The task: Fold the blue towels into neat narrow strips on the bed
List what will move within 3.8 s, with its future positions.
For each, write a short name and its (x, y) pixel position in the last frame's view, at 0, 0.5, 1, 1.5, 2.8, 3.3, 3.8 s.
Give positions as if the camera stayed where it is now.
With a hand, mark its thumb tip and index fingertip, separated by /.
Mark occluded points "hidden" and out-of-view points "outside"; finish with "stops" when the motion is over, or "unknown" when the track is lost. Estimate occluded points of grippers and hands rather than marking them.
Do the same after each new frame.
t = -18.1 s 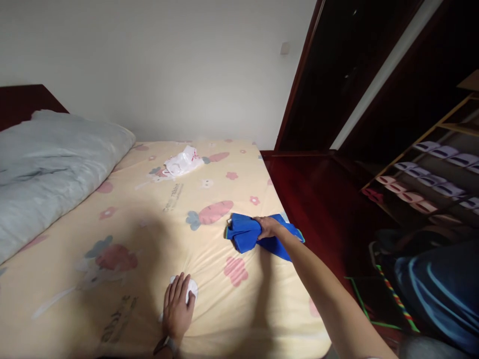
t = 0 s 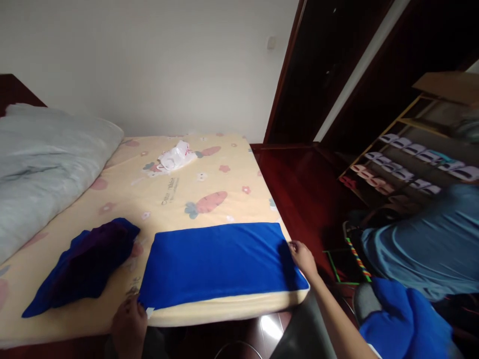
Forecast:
blue towel: (223, 262) (220, 264) (220, 265) (213, 263) (186, 276) (183, 270) (179, 257)
left hand: (144, 299)/(145, 292) (306, 300)/(303, 287) (312, 297)/(311, 289) (265, 286)/(271, 273) unknown
right hand: (290, 244)/(288, 244) (279, 222)/(281, 223) (282, 221)/(283, 223) (270, 215)/(267, 215) (160, 236)/(159, 236) (158, 233)/(158, 232) (231, 218)/(226, 206)

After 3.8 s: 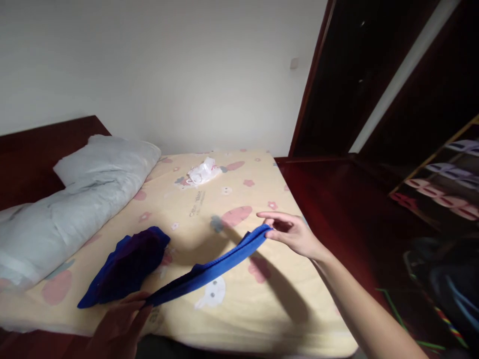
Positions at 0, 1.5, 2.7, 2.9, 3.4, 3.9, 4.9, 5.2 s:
blue towel: (213, 268) (252, 275) (252, 270) stops
right hand: (264, 234)/(258, 221) (293, 313)/(284, 299) (299, 316)/(291, 307) (297, 315)/(289, 304) (295, 307)/(290, 301) (293, 295)/(291, 303) (291, 296)/(291, 288) (254, 317)/(251, 293)

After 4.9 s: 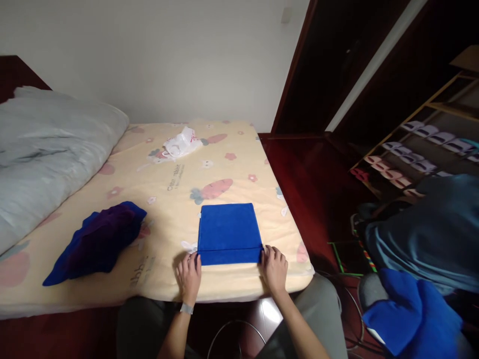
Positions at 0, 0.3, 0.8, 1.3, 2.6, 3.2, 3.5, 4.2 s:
left hand: (201, 259)/(199, 252) (228, 274)/(232, 256) (203, 269)/(203, 251) (197, 265)/(205, 254) (197, 249)/(199, 246) (206, 257)/(209, 245) (226, 261)/(229, 245) (224, 262)/(227, 245)
right hand: (262, 252)/(263, 246) (230, 272)/(228, 253) (257, 266)/(253, 249) (264, 262)/(256, 249) (263, 246)/(261, 245) (256, 248)/(254, 238) (240, 258)/(237, 243) (225, 260)/(223, 243)

